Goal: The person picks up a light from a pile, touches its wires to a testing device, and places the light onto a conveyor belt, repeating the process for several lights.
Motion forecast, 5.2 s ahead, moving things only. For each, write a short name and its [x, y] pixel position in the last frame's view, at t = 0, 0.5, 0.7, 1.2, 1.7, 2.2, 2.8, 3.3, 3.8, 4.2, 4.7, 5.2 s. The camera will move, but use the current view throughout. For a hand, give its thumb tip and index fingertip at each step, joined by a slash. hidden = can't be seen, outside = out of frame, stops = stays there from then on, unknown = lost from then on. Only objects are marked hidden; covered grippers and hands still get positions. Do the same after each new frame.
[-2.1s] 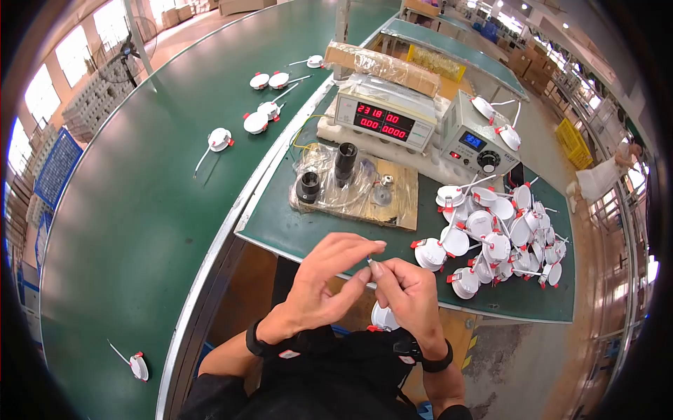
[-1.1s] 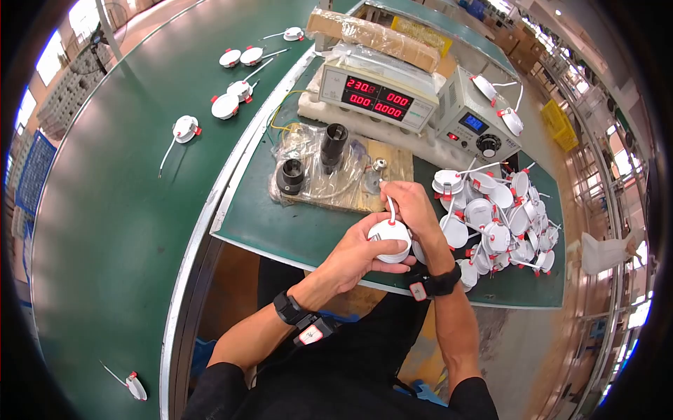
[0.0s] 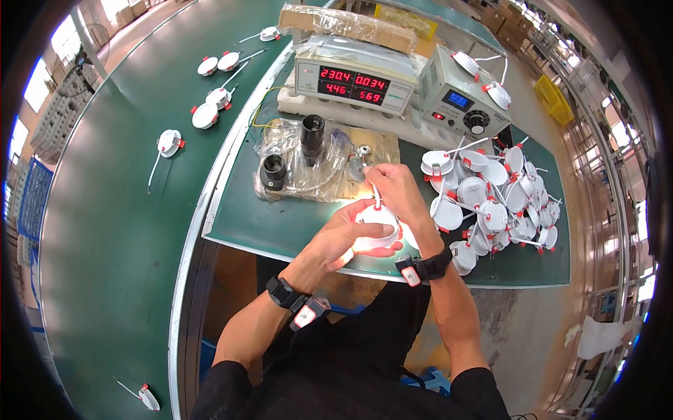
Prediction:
white round downlight with red clips: [376, 227] [379, 229] [378, 229] [378, 229] [277, 260] [123, 401] stops
white round downlight with red clips: [169, 143] [169, 143] [169, 143] [169, 143] [169, 143] [169, 143] [158, 190] [344, 332] [362, 317] [377, 323] [378, 303] [385, 242]
left hand: [390, 229]/[391, 207] [389, 229]/[394, 210] [387, 231]/[393, 210] [388, 229]/[395, 210] [292, 230]/[302, 222] [125, 356]/[123, 359] [138, 215]/[139, 221] [285, 314]/[299, 312] [296, 261]/[329, 276] [328, 268]/[347, 267] [357, 264]/[350, 218] [397, 249]/[395, 226]
right hand: [369, 170]/[371, 188] [368, 169]/[371, 189] [368, 169]/[370, 189] [368, 170]/[371, 189] [377, 185]/[370, 195] [333, 214]/[329, 227] [327, 235]/[321, 231] [320, 332]/[306, 320] [342, 303]/[336, 297] [351, 299]/[347, 308] [378, 253]/[364, 267] [373, 179]/[372, 200]

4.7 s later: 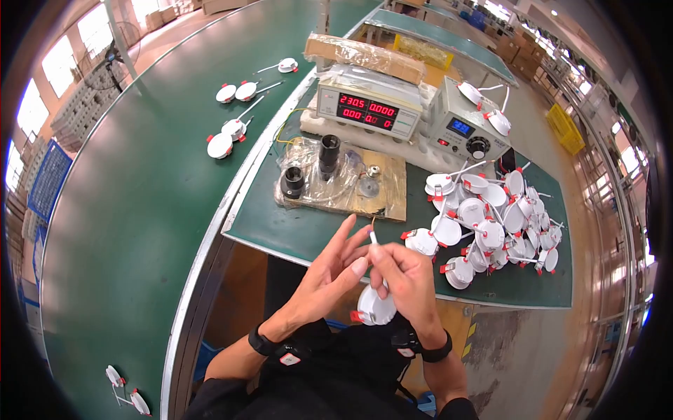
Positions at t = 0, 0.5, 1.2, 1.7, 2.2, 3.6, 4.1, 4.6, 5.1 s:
white round downlight with red clips: [376, 306] [387, 252] [383, 239] [384, 240] [383, 240] [383, 240] [135, 351] [124, 372] [124, 372]
white round downlight with red clips: [220, 146] [220, 146] [220, 146] [220, 146] [220, 146] [220, 146] [220, 146] [220, 146] [190, 213]
left hand: [359, 256]/[356, 219] [396, 253]/[396, 235] [392, 235]/[398, 225] [395, 238]/[398, 226] [396, 237]/[401, 228] [389, 226]/[397, 228] [130, 348]/[133, 358] [201, 195]/[184, 170] [191, 218]/[205, 210]
right hand: [377, 249]/[364, 263] [379, 193]/[378, 211] [374, 187]/[376, 205] [376, 188]/[376, 205] [375, 188]/[376, 205] [377, 188]/[375, 203] [333, 219]/[327, 231] [356, 234]/[350, 246] [303, 236]/[295, 228]

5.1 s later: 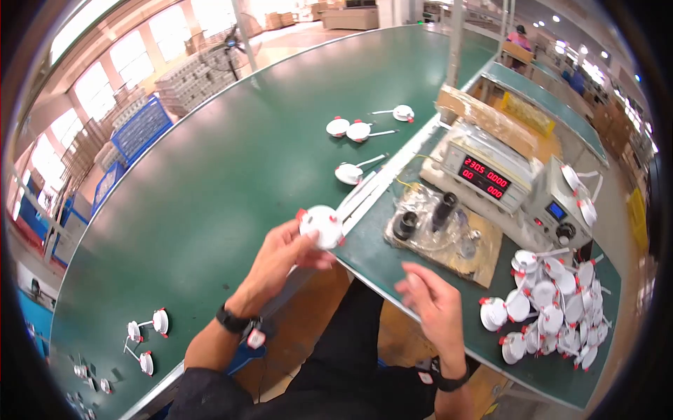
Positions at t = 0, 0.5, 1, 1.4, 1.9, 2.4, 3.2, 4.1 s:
white round downlight with red clips: [321, 227] [437, 348] [439, 366] [441, 367] [445, 349] [465, 307] [468, 298] [464, 297]
left hand: [317, 231]/[328, 226] [413, 347]/[404, 348] [446, 282]/[450, 303] [456, 296]/[462, 295] [452, 314]/[459, 280] [477, 309]/[474, 294] [480, 294]/[478, 292] [477, 297]/[479, 288]
right hand: [413, 279]/[406, 269] [462, 305]/[444, 306] [440, 327]/[433, 329] [446, 326]/[435, 338] [468, 299]/[448, 307] [479, 255]/[469, 268] [477, 250]/[469, 265] [475, 250]/[469, 265]

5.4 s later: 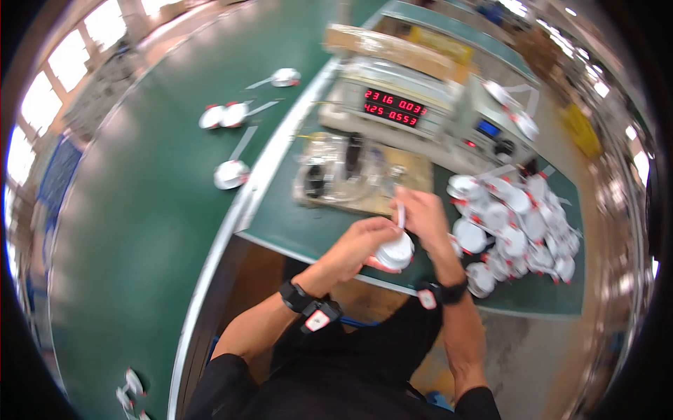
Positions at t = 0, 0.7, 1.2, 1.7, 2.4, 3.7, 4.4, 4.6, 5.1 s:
white round downlight with red clips: [393, 250] [125, 371] stops
white round downlight with red clips: [230, 175] [230, 175] [225, 186] [345, 294] [390, 336] [397, 261] [406, 246] stops
left hand: [398, 228]/[402, 234] [164, 294]/[152, 286] [222, 194]/[212, 175] [341, 319]/[332, 282] [378, 263]/[389, 278] [406, 266]/[402, 237] [414, 238]/[409, 229] [415, 235]/[410, 228] [408, 241]/[405, 229]
right hand: [402, 188]/[395, 207] [363, 231]/[355, 246] [354, 233]/[347, 243] [341, 246]/[327, 250] [383, 298]/[377, 317] [402, 197]/[392, 216] [402, 186]/[396, 205] stops

